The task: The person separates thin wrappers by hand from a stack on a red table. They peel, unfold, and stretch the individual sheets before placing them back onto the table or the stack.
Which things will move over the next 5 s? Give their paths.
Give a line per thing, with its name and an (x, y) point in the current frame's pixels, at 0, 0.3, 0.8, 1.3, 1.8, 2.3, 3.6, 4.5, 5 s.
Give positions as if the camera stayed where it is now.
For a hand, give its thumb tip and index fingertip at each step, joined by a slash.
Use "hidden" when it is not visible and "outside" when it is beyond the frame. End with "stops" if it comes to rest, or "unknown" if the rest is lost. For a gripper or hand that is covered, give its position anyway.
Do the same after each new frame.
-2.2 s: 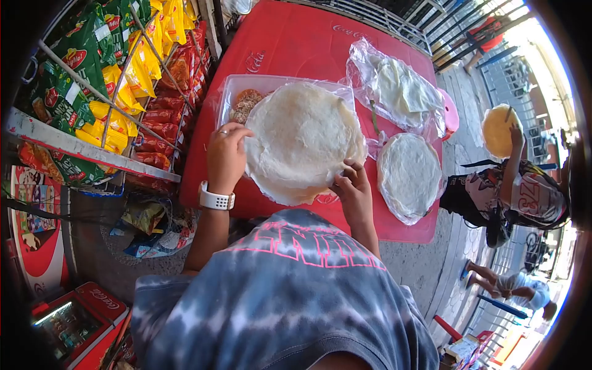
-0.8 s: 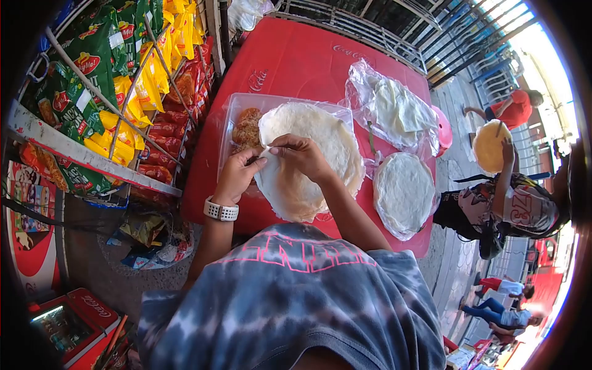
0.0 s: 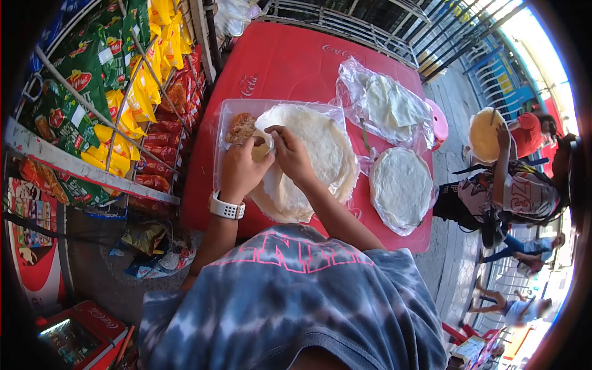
thin round white wrapper: (301, 159) (300, 161) (285, 150) (284, 154) (288, 159) (292, 156) (279, 157) (273, 150) (275, 141)
left hand: (271, 151)/(262, 140) (259, 151)/(258, 143) (254, 160)/(249, 141) (266, 140)/(266, 137) (282, 140)/(275, 133) (258, 141)/(258, 141) (273, 140)/(275, 128) (262, 133)/(262, 130) (277, 134)/(272, 122)
right hand: (271, 134)/(268, 132) (264, 147)/(268, 134) (290, 140)/(289, 135) (292, 138)/(302, 130) (293, 147)/(295, 138) (331, 132)/(321, 130) (276, 144)/(295, 129) (284, 145)/(295, 138) (285, 129)/(289, 120)

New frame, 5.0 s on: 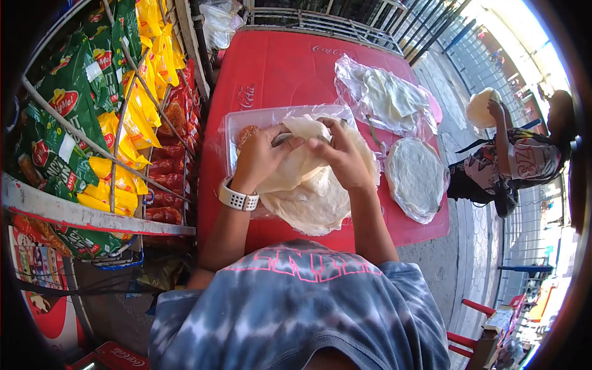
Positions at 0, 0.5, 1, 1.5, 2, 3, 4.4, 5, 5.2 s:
thin round white wrapper: (298, 150) (302, 136) (323, 133) (402, 144) (413, 139) (349, 157) (388, 98) stops
thin round cream wrapper layers: hidden (274, 164) (259, 149) (261, 136) (325, 132) (314, 180) (316, 155) (304, 166) (296, 170)
left hand: (300, 142)/(290, 130) (277, 126)/(262, 106) (228, 111)/(231, 107) (240, 95)/(248, 87) (290, 84)/(298, 79) (290, 128)/(293, 115) (284, 122)/(280, 115) (267, 179)/(266, 171) (267, 170)/(262, 156)
right hand: (313, 134)/(310, 125) (339, 118)/(334, 117) (397, 115)/(384, 111) (451, 123)/(439, 112) (463, 122)/(453, 111) (421, 154)/(416, 141) (349, 136)/(341, 130) (283, 165)/(281, 157) (278, 177)/(274, 166)

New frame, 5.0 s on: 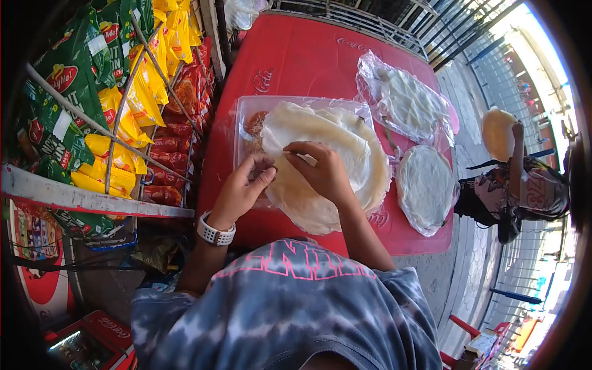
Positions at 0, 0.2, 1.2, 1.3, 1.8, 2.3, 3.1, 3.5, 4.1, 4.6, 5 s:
thin round cream wrapper layers: (314, 162) (305, 166) (294, 171) (292, 171) (344, 176) (311, 172) (323, 166) (323, 168) (317, 168) (315, 173) (313, 174)
left hand: (273, 172)/(274, 163) (274, 163)/(271, 147) (265, 168)/(259, 144) (266, 169)/(259, 143) (271, 186)/(281, 175) (269, 167)/(265, 139) (283, 168)/(275, 136) (278, 163)/(281, 151) (290, 169)/(283, 164) (282, 170)/(282, 160) (291, 160)/(291, 152)
right hand: (292, 158)/(291, 150) (285, 171)/(283, 159) (289, 176)/(284, 171) (298, 168)/(289, 166) (423, 143)/(419, 128) (311, 151)/(310, 142) (288, 163)/(299, 157) (293, 170)/(296, 166) (298, 159)/(299, 160) (310, 153)/(317, 148) (304, 147)/(299, 140)

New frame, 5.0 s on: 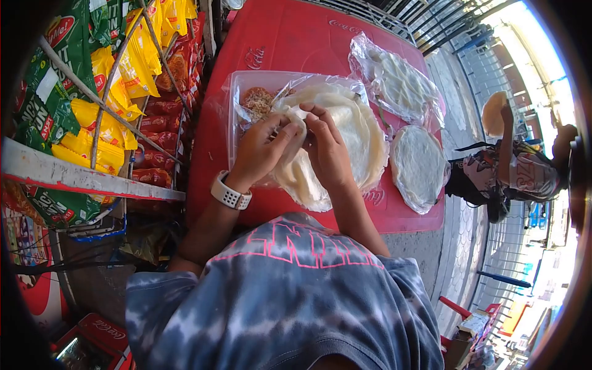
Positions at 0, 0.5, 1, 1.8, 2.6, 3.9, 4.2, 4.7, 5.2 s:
thin round cream wrapper layers: (316, 146) (314, 145) (313, 146) (317, 144) (308, 134) (325, 128) (328, 117) (317, 133) (326, 124)
left hand: (294, 131)/(293, 123) (297, 135)/(290, 126) (275, 135)/(282, 124) (294, 141)/(284, 114) (291, 134)/(294, 106) (328, 106)/(316, 97) (305, 121)/(299, 96) (315, 122)/(302, 104) (303, 114)/(293, 89)
right hand: (309, 117)/(302, 111) (297, 123)/(298, 124) (312, 119)/(315, 120) (285, 149)/(292, 155) (316, 139)/(326, 103) (334, 111)/(340, 92) (378, 87)/(373, 87) (343, 106)/(336, 100) (373, 96)/(360, 95)

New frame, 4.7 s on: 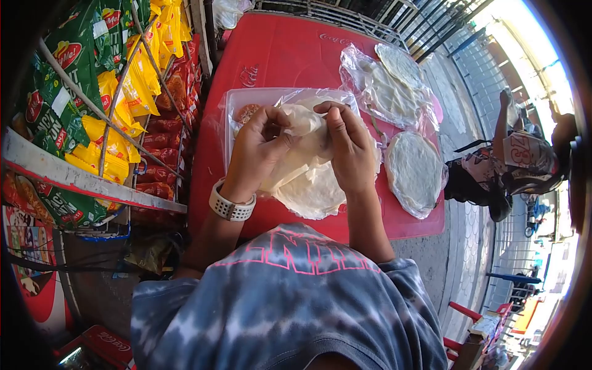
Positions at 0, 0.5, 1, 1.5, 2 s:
thin round cream wrapper layers: (301, 143) (309, 134) (306, 134) (298, 142) (303, 133)
left hand: (299, 133)/(287, 118) (287, 127)/(278, 104) (283, 117)/(277, 114) (293, 119)/(283, 116) (308, 130)/(293, 117)
right hand: (322, 116)/(317, 111) (351, 104)/(340, 104) (333, 107)/(330, 102) (298, 128)/(309, 106) (324, 111)/(322, 100)

